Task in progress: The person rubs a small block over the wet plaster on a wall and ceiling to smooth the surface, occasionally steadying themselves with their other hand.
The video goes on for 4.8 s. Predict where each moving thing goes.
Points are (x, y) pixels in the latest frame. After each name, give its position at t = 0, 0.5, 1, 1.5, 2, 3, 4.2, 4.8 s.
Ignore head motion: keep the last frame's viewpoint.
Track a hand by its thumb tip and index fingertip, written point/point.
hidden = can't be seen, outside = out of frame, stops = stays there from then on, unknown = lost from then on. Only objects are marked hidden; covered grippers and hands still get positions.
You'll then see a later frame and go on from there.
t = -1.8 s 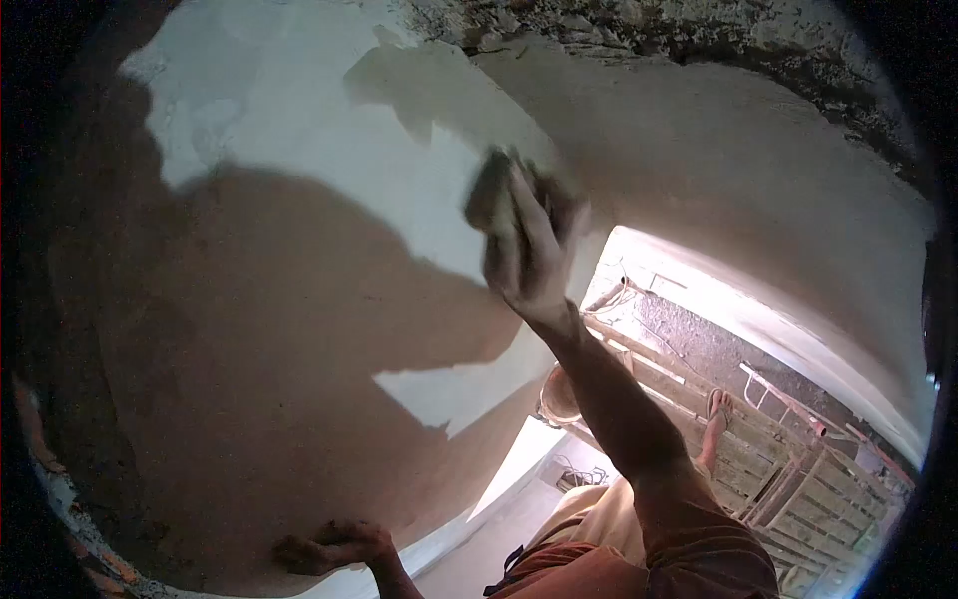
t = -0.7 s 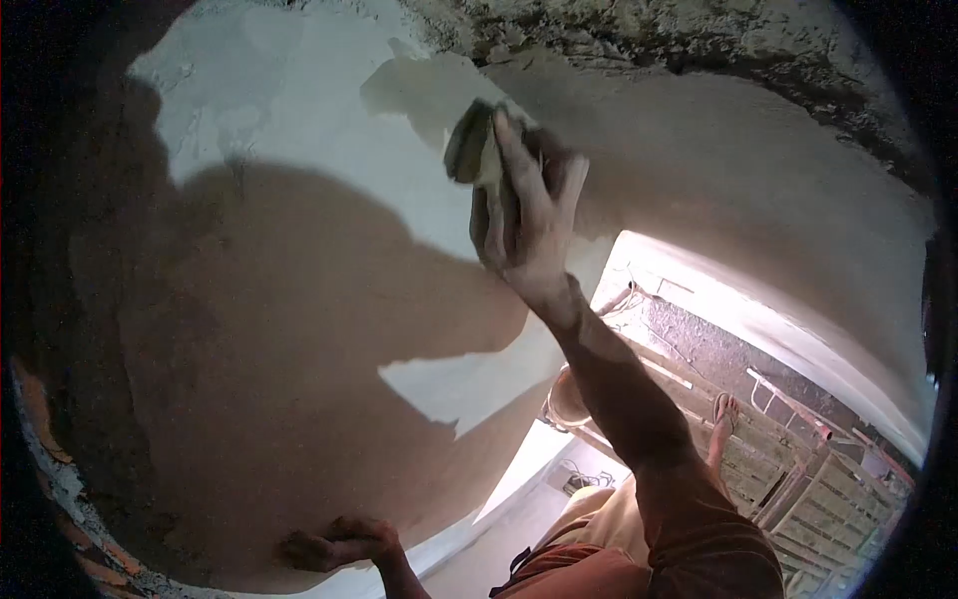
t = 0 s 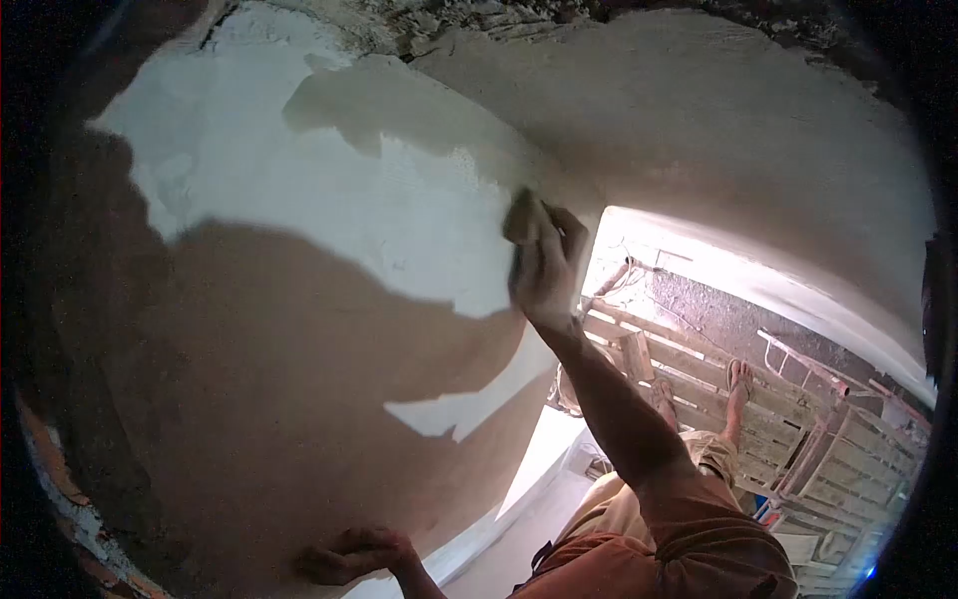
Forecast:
small yellowish sponge block: (528, 219) (554, 205) (544, 222) (550, 224) (545, 215) (430, 122) (588, 220) (520, 160)
left hand: (352, 535)/(316, 544) (343, 535)/(302, 545) (342, 534)/(301, 546) (342, 534)/(300, 544) (340, 536)/(302, 546) (345, 528)/(309, 537) (331, 545)/(296, 557) (341, 537)/(302, 550)
right hand: (522, 229)/(536, 194) (551, 217)/(556, 187) (549, 236)/(553, 209) (551, 235)/(556, 207) (547, 230)/(550, 202) (441, 157)/(447, 87) (587, 224)/(588, 205) (525, 178)/(530, 141)

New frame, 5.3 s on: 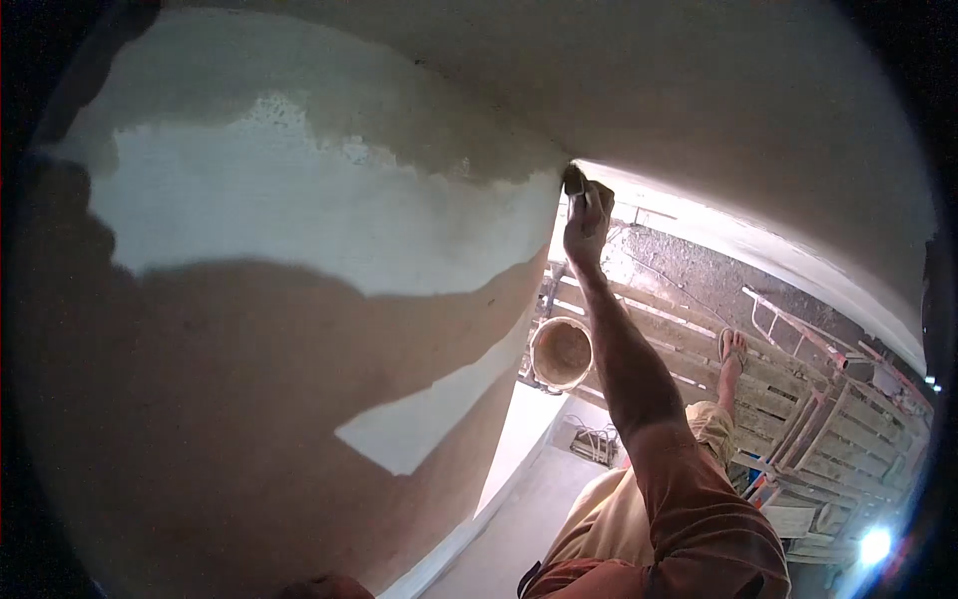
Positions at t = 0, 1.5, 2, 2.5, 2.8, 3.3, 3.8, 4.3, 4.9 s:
small yellowish sponge block: (576, 183) (693, 157) (289, 41) (532, 129) (352, 12) (524, 107) (455, 98) (524, 75) (515, 46)
left hand: (290, 577)/outside (616, 365)/(650, 323) (691, 401)/(691, 401) (684, 355)/(681, 353) (690, 313)/(684, 311) (667, 333)/(657, 314) (674, 333)/(668, 311) (675, 316)/(672, 296) (671, 312)/(668, 291)
right hand: (577, 185)/(581, 169) (665, 334)/(650, 267) (395, 53)/(276, 47) (570, 137)/(517, 129) outside/(299, 1) (559, 104)/(513, 113) (495, 90)/(404, 110) (554, 79)/(494, 67) (548, 51)/(469, 42)

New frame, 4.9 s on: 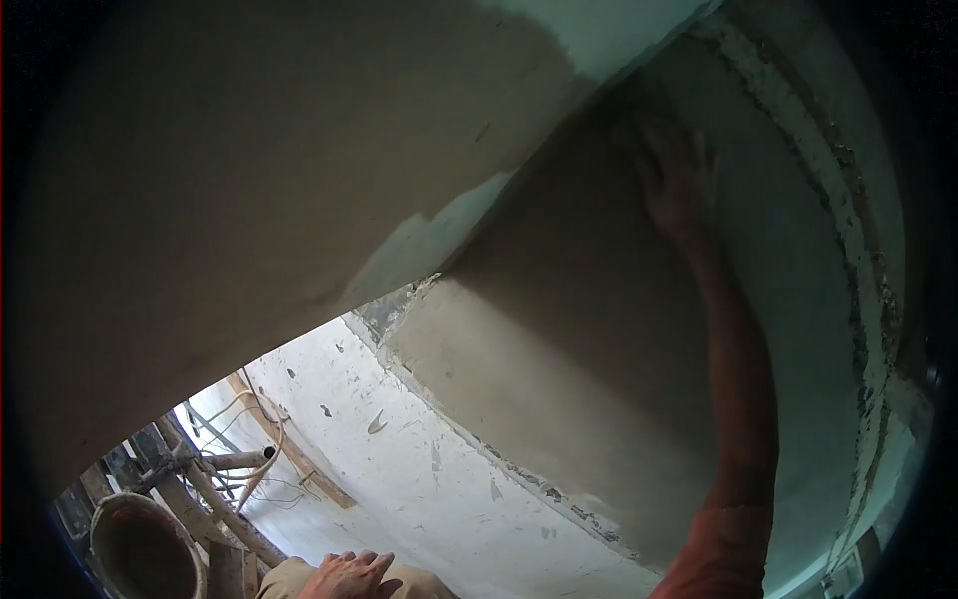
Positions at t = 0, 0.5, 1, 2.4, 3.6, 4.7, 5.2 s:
small yellowish sponge block: (641, 135) (654, 101) (708, 72) (574, 170) (492, 255) (572, 179) (395, 378)
left hand: (399, 580)/(392, 553) (400, 579)/(392, 551) (408, 577)/(398, 550) outside/(368, 571) outside outside outside
right hand: (643, 151)/(643, 113) (650, 120)/(659, 87) (706, 85)/(714, 55) (572, 184)/(579, 146) (495, 268)/(492, 235) (563, 195)/(577, 156) (418, 381)/(394, 357)

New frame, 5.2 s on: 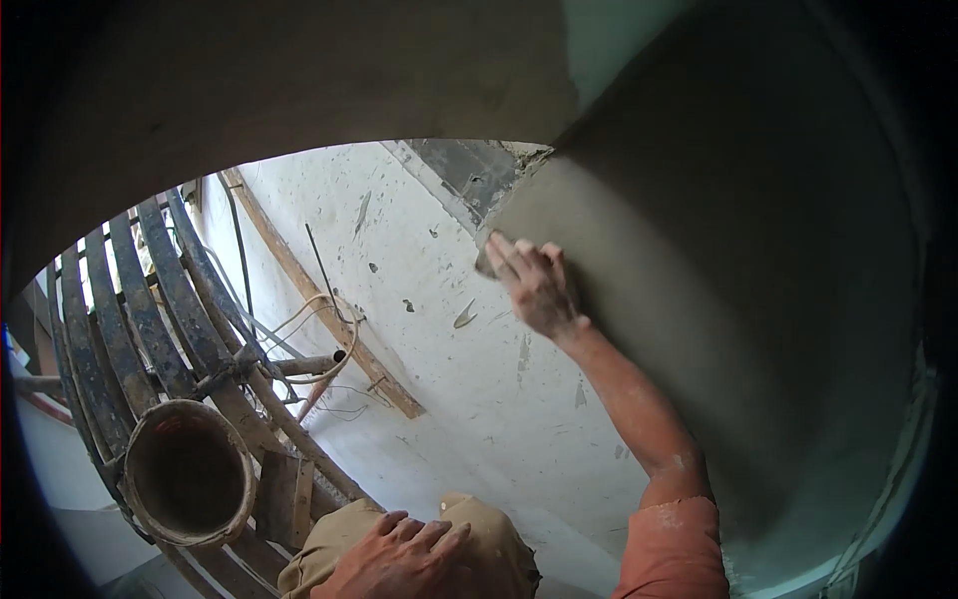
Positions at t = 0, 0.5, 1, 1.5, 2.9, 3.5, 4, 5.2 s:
small yellowish sponge block: (497, 259) (586, 170) (756, 303) (719, 294) (743, 301) (760, 314) (695, 284) (757, 378)
left hand: (448, 571)/(455, 528) (462, 571)/(461, 528) (476, 569)/(477, 519) (475, 557)/(475, 520) (497, 547)/(491, 512) (478, 547)/(476, 512) (488, 558)/(482, 521) (520, 538)/(524, 506)
right hand: (520, 263)/(498, 236) (585, 190)/(587, 155) (729, 311)/(759, 302) (704, 307)/(720, 280) (751, 316)/(750, 287) (752, 324)/(765, 298) (697, 305)/(704, 274) (737, 388)/(766, 375)

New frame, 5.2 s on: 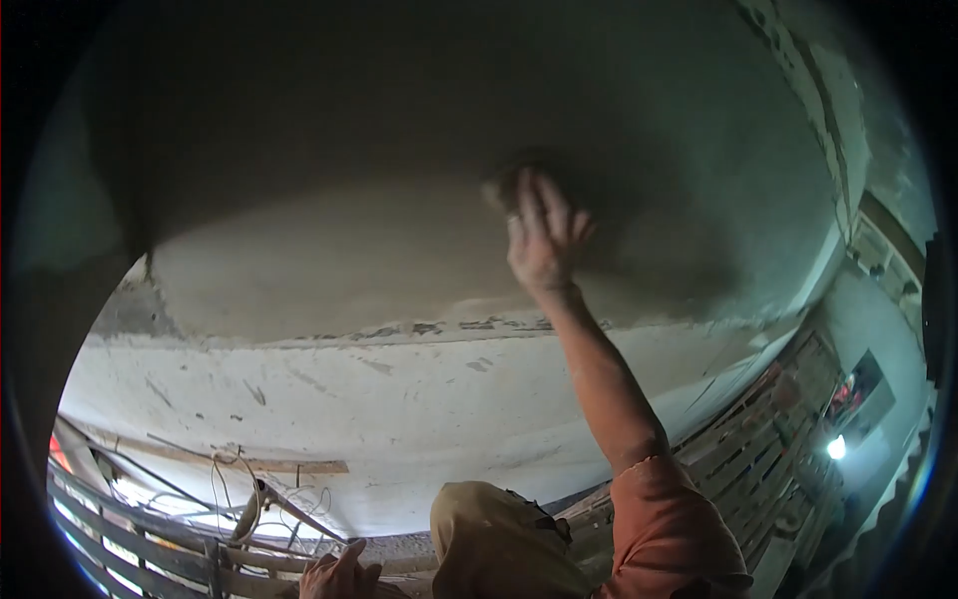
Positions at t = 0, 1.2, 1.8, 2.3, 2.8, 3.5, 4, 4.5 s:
small yellowish sponge block: (516, 186) (665, 147) (768, 150) (746, 123) (729, 130) (771, 104) (766, 99) (756, 84)
left hand: (394, 554)/(377, 523) (463, 134)/(446, 78) (462, 140)/(453, 86) (467, 142)/(457, 87) (459, 143)/(456, 89) (471, 144)/(463, 89) (458, 142)/(453, 90) (454, 146)/(447, 94)
right hand: (509, 215)/(520, 173) (650, 172)/(674, 152) (760, 142)/(775, 149) (739, 130)/(752, 120) (732, 135)/(744, 119) (761, 103)/(773, 96) (757, 105)/(770, 95) (748, 95)/(759, 82)

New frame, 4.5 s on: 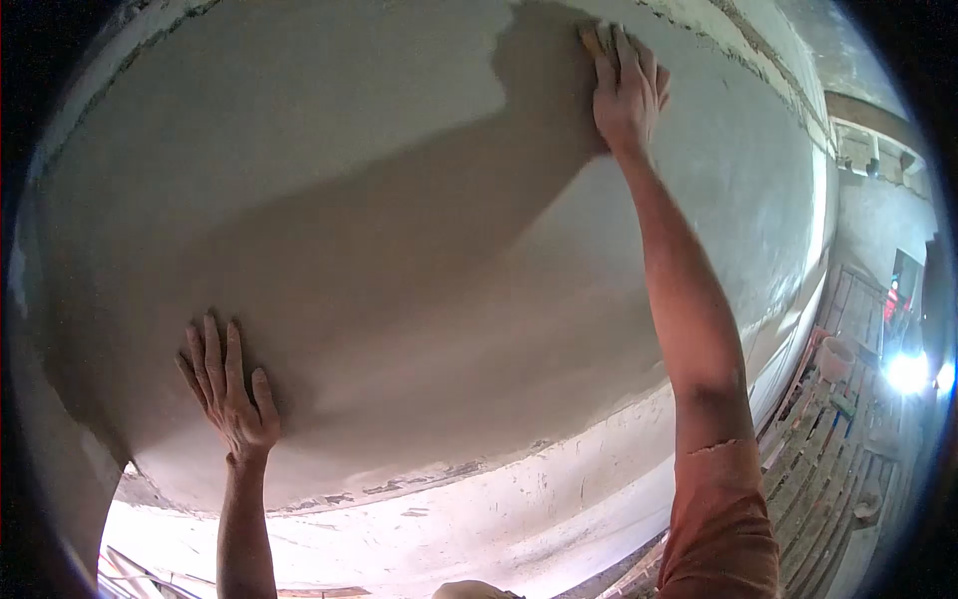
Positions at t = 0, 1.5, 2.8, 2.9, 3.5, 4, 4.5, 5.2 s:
small yellowish sponge block: (602, 45) (593, 37) (486, 86) (514, 97) (513, 12) (352, 4) (354, 10) (368, 11)
right hand: (599, 69)/(607, 39) (587, 46)/(606, 24) (499, 109)/(517, 69) (513, 109)/(531, 69) (490, 38)/(518, 2) (384, 12)/outside (385, 13)/outside (388, 30)/outside

